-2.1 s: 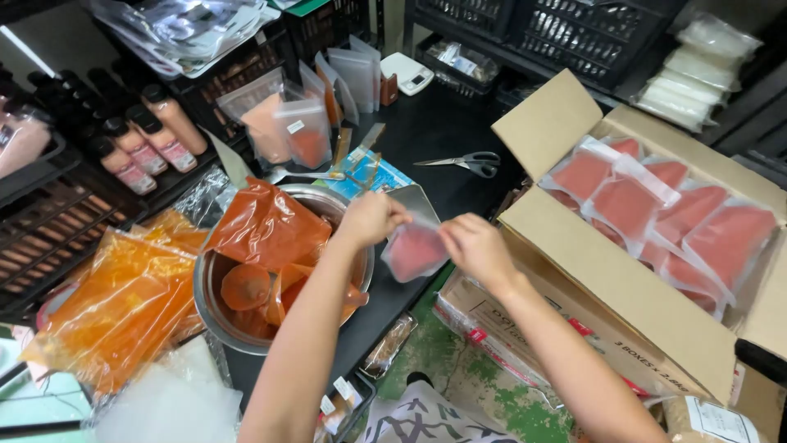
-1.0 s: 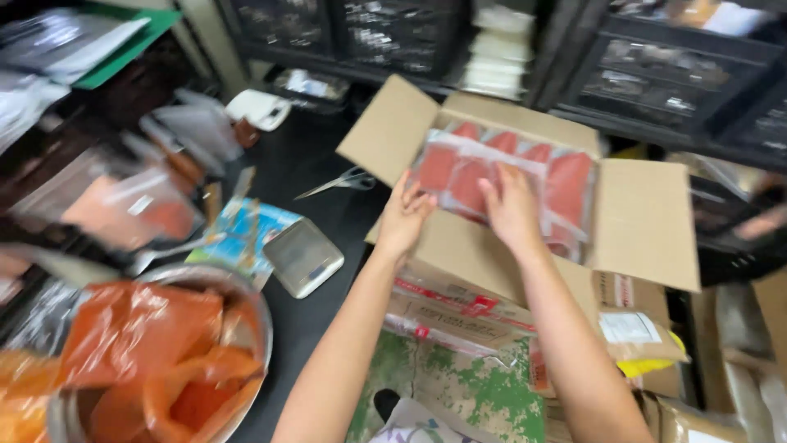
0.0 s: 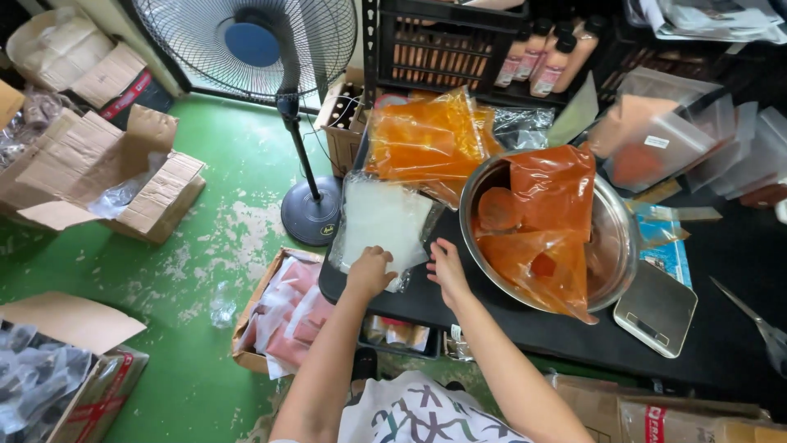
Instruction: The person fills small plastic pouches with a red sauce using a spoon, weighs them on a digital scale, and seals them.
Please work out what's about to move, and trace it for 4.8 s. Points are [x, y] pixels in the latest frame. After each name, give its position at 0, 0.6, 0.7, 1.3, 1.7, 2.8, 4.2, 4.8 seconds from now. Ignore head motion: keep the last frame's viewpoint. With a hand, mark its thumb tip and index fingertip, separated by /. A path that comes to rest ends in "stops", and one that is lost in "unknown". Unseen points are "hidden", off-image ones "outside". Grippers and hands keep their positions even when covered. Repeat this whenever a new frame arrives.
frosted plastic zip pouch: [387, 224] [397, 239] [397, 235] [400, 223] [404, 210] [429, 202] [448, 206] [449, 198]
left hand: [395, 275]/[391, 261] [405, 266]/[405, 263] [406, 263]/[409, 260] [404, 237]/[405, 235] [408, 215]/[407, 212] [374, 199]/[371, 192] [385, 185]/[384, 189] [451, 217]/[447, 163]
right hand: [434, 244]/[439, 241] [404, 257]/[397, 266] [407, 253]/[397, 263] [403, 235]/[404, 239] [407, 226]/[413, 228] [463, 218]/[466, 199] [481, 224]/[488, 203] [470, 190]/[471, 189]

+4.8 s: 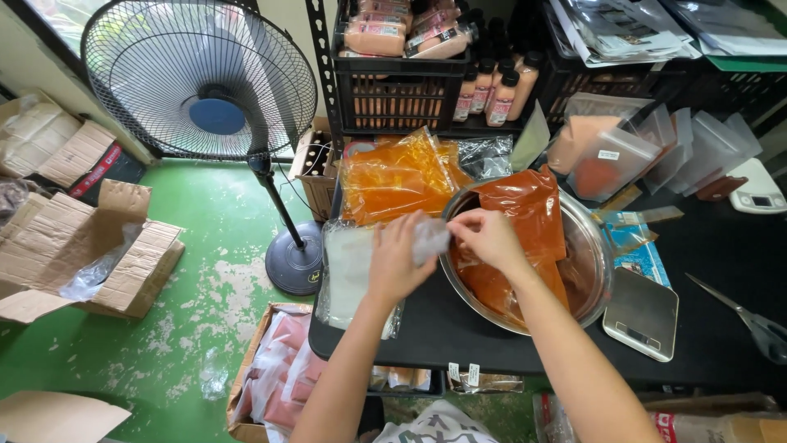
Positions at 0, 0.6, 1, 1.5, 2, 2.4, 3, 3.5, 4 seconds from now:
frosted plastic zip pouch: [428, 241] [420, 253] [450, 267] [448, 279] [452, 293] [448, 295] [453, 307] [460, 313] [463, 309]
orange-stained plastic funnel: hidden [474, 217] [466, 230] [454, 240] [459, 254] [452, 257] [458, 268] [472, 276] [475, 276]
long metal spoon: hidden hidden hidden [536, 313] [542, 289] [523, 301] [564, 313] [589, 302] [526, 293]
left hand: [433, 260]/[420, 210] [448, 267]/[391, 221] [473, 277]/[419, 225] [478, 286]/[423, 234] [480, 300]/[429, 249] [475, 302]/[424, 252] [480, 314]/[428, 263] [484, 325]/[438, 271] [485, 321]/[446, 267]
right hand: [446, 232]/[447, 230] [484, 255]/[488, 241] [487, 282]/[480, 260] [562, 335]/[571, 331] [541, 306]/[538, 298] [543, 307]/[533, 304] [619, 336]/[605, 325] [674, 328]/[654, 314] [578, 305]/[559, 297]

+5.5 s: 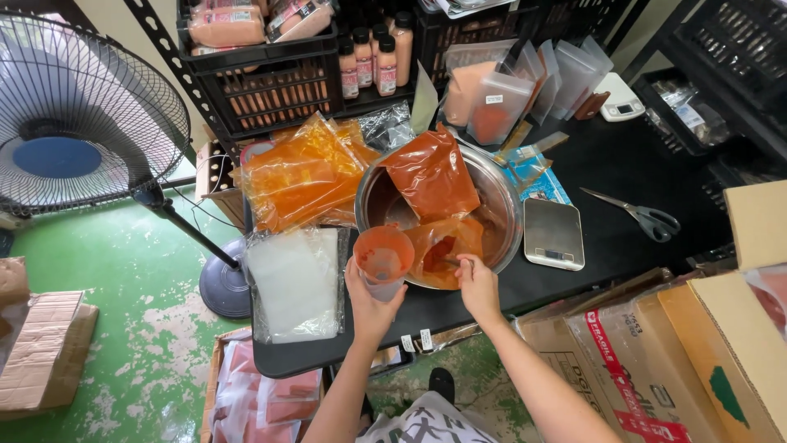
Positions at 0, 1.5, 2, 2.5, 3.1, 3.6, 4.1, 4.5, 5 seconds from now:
frosted plastic zip pouch: [384, 289] [389, 295] [386, 298] [384, 295] [382, 297] [383, 295] [386, 293] [388, 298] [381, 305]
long metal spoon: [451, 258] [427, 262] [412, 284] [458, 252] [442, 257] [466, 262] [490, 259] [429, 275] [411, 291]
right hand: [465, 260]/[456, 260] [467, 282]/[452, 275] [441, 309]/[427, 302] [476, 255]/[470, 253] [455, 258]/[447, 259] [511, 273]/[500, 266] [559, 268]/[543, 259] [474, 284]/[457, 279] [455, 321]/[438, 307]

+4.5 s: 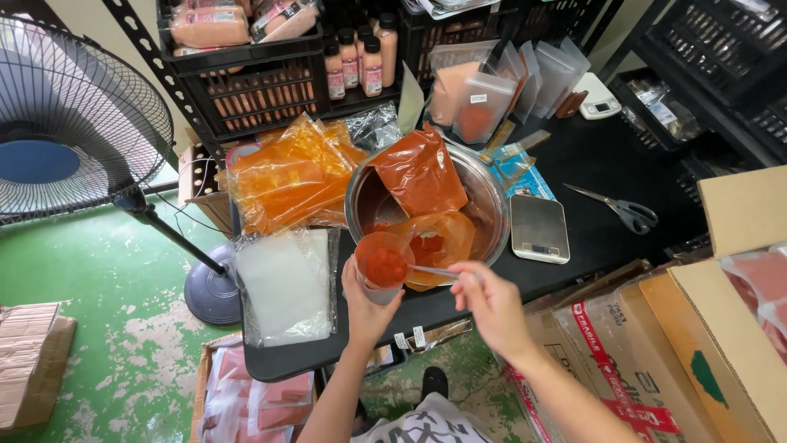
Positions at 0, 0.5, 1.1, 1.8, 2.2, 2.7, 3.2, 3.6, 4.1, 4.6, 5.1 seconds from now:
frosted plastic zip pouch: [380, 294] [374, 301] [363, 292] [363, 295] [363, 294] [368, 293] [377, 297] [373, 302] [372, 299] [354, 277] [351, 289]
orange-stained plastic funnel: [384, 260] [375, 266] [359, 258] [357, 261] [357, 261] [366, 258] [379, 263] [376, 267] [371, 265] [318, 233] [324, 246]
long metal spoon: [421, 268] [403, 284] [458, 250] [423, 249] [440, 253] [474, 258] [423, 265] [403, 283] [432, 258] [424, 245] [414, 249]
left hand: [404, 292]/[352, 252] [397, 293]/[349, 258] [389, 288]/[334, 254] [387, 291]/[332, 258] [386, 292]/[332, 257] [391, 289]/[339, 252] [401, 292]/[351, 251] [396, 295]/[351, 258] [395, 296]/[343, 259] [357, 267]/[313, 241] [358, 283]/[320, 257]
right hand: [465, 275]/[448, 272] [448, 312]/[431, 300] [492, 255]/[480, 254] [437, 247]/[429, 249] [479, 260]/[470, 254] [530, 268]/[518, 260] [475, 268]/[460, 262] [441, 307]/[427, 294] [488, 290]/[472, 280] [429, 257]/[428, 253] [436, 253]/[428, 247]

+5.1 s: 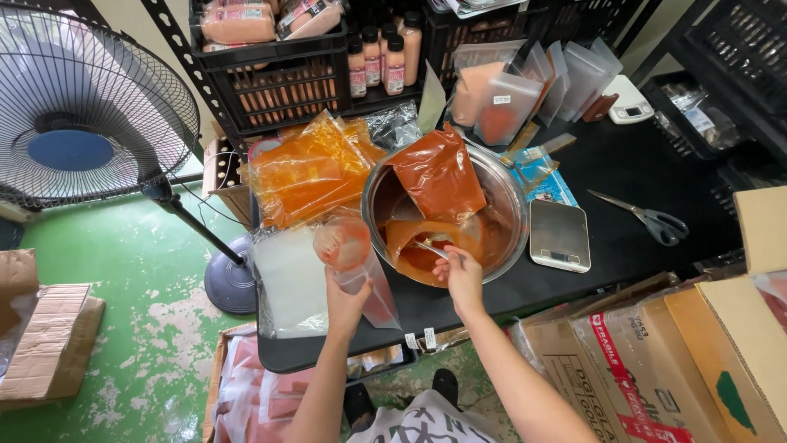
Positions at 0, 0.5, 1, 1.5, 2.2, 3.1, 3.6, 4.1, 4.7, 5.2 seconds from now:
frosted plastic zip pouch: [366, 285] [379, 293] [385, 299] [384, 306] [376, 298] [374, 299] [378, 297] [381, 300] [402, 321] [563, 275]
orange-stained plastic funnel: [342, 241] [378, 256] [387, 263] [388, 271] [374, 261] [374, 266] [376, 264] [383, 267] [415, 290] [573, 246]
long metal spoon: [432, 249] [472, 260] [437, 264] [397, 296] [437, 238] [434, 245] [463, 262] [457, 256] [447, 288] [705, 235]
left hand: [374, 279]/[337, 252] [398, 295]/[358, 257] [409, 302]/[363, 261] [409, 304]/[363, 265] [396, 296]/[353, 258] [395, 300]/[353, 260] [401, 301]/[355, 259] [405, 299]/[360, 260] [421, 316]/[399, 277] [576, 281]/[550, 233]
right hand: [453, 254]/[445, 248] [520, 282]/[510, 272] [504, 278]/[491, 266] [453, 329]/[434, 313] [457, 244]/[452, 243] [449, 246]/[446, 241] [510, 281]/[502, 271] [528, 273]/[513, 264] [502, 325]/[477, 312] [697, 295]/[673, 279]

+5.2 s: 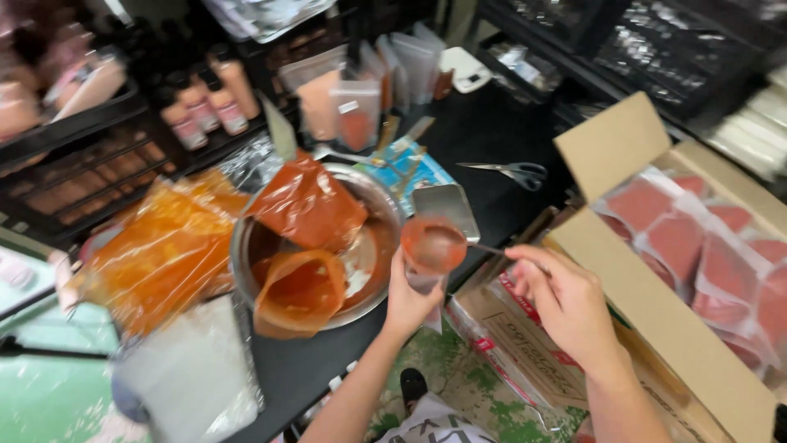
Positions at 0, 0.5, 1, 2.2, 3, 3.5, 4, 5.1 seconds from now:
frosted plastic zip pouch: [424, 283] [460, 188] [445, 195] stops
orange-stained plastic funnel: [433, 244] [474, 161] [469, 152] stops
long metal spoon: [475, 245] [544, 137] [393, 230] [358, 248] [118, 441] stops
nearly empty orange plastic powder bag: [300, 293] [300, 293] [307, 289] [322, 279] [340, 224] [365, 229] [338, 209] [336, 199]
left hand: [446, 276]/[412, 236] [482, 195]/[448, 153] [265, 256]/[264, 255] [285, 277]/[284, 280] [253, 263]/[239, 242] [253, 236]/[247, 229] [225, 242]/[238, 226] [267, 243]/[273, 232]
right hand: [528, 266]/[508, 257] [546, 192]/[533, 184] [468, 238]/[453, 238] [396, 234]/[408, 219] [337, 189]/[337, 189] [415, 182]/[413, 178] [365, 168]/[367, 157] [376, 173]/[375, 166]

